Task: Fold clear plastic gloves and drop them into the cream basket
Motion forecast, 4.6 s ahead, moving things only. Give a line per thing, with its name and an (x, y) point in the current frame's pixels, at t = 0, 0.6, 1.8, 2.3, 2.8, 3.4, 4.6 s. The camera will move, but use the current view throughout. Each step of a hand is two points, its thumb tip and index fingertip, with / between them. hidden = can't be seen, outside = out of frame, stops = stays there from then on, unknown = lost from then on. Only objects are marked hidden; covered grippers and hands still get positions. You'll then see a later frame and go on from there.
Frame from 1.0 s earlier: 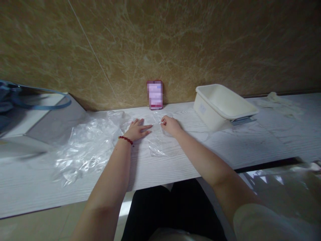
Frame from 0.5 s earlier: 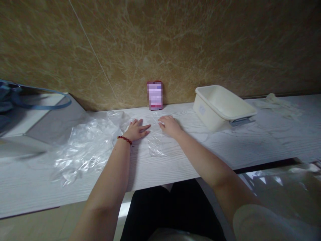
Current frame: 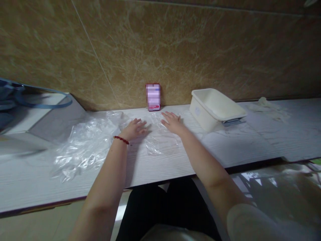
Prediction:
left hand: (146, 131)/(147, 124) (150, 152)/(152, 151) (147, 146)/(147, 145) (146, 129)/(144, 127) (145, 129)/(146, 126) (147, 128)/(147, 126) (153, 134)/(150, 124)
right hand: (162, 122)/(162, 115) (178, 155)/(174, 147) (175, 142)/(173, 144) (168, 128)/(169, 129) (167, 128)/(169, 129) (166, 126)/(169, 122) (160, 133)/(161, 124)

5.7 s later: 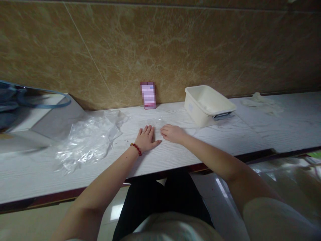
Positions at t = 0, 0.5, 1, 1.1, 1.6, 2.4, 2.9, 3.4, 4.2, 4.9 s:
clear plastic glove: (156, 127) (157, 127) (157, 124) (156, 125) (152, 128) (156, 130) (158, 129) (157, 126) (155, 124) (194, 92)
left hand: (160, 141)/(154, 128) (160, 139)/(155, 127) (155, 128)/(157, 122) (152, 121)/(155, 116) (146, 125)/(151, 119) (147, 129)/(148, 122) (145, 123)/(148, 122) (151, 126)/(151, 125) (144, 119)/(145, 121) (147, 118)/(148, 119)
right hand: (163, 135)/(160, 135) (164, 137)/(162, 137) (163, 119)/(161, 118) (169, 109)/(167, 108) (159, 124)/(158, 125) (161, 123)/(162, 122) (162, 124)/(166, 124) (164, 117)/(164, 116) (160, 117)/(161, 117) (198, 91)/(199, 90)

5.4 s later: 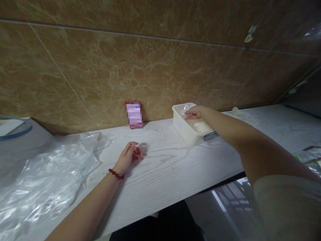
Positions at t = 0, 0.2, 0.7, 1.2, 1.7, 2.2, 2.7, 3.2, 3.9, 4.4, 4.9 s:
clear plastic glove: hidden hidden hidden (92, 146) (84, 148) (112, 142) (129, 157) (123, 152) (138, 158) (136, 157) (134, 148)
left hand: (135, 144)/(138, 144) (135, 145)/(138, 145) (137, 145)/(140, 148) (140, 148)/(141, 151) (101, 150)/(104, 142) (112, 141)/(108, 144) (130, 148)/(127, 152) (100, 140)/(107, 140) (130, 152)/(126, 142) (120, 145)/(119, 146) (114, 139)/(118, 141)

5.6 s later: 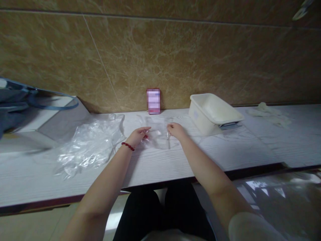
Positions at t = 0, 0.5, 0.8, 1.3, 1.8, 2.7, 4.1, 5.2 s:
clear plastic glove: (157, 134) (160, 135) (156, 139) (155, 127) (154, 100) (157, 128) (153, 133) (150, 135)
left hand: (148, 134)/(150, 128) (151, 139)/(152, 132) (147, 134)/(146, 130) (146, 127)/(145, 121) (142, 101)/(145, 101) (142, 134)/(141, 133) (137, 130)/(138, 128) (140, 123)/(134, 120)
right hand: (167, 125)/(167, 129) (174, 119)/(173, 121) (159, 151)/(153, 130) (165, 121)/(164, 121) (167, 99)/(168, 100) (173, 131)/(175, 128) (168, 128)/(165, 130) (160, 142)/(157, 138)

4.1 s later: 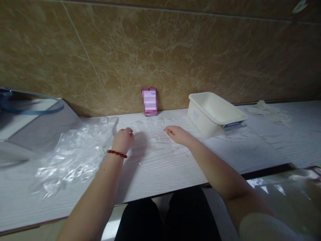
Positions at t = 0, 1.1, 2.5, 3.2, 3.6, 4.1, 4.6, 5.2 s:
left hand: (132, 134)/(133, 132) (135, 127)/(129, 123) (135, 134)/(138, 130) (140, 136)/(141, 131) stops
right hand: (166, 131)/(163, 133) (158, 147)/(155, 142) (145, 129)/(145, 125) (149, 128)/(150, 125) (151, 130)/(154, 131) (150, 131)/(153, 131) (157, 122)/(158, 122) (145, 142)/(145, 134)

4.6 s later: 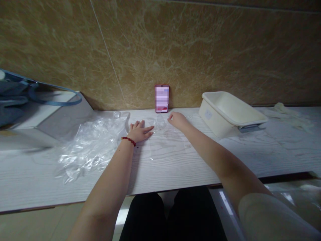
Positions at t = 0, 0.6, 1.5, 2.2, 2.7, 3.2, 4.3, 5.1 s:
clear plastic glove: (160, 137) (160, 136) (166, 138) (166, 138) (168, 137) (167, 134) (164, 123) (161, 123)
right hand: (168, 119)/(169, 119) (157, 138)/(156, 130) (190, 156)/(184, 152) (186, 154)/(184, 155) (186, 142)/(185, 142) (184, 141)/(182, 142) (171, 115)/(172, 116) (167, 115)/(169, 116)

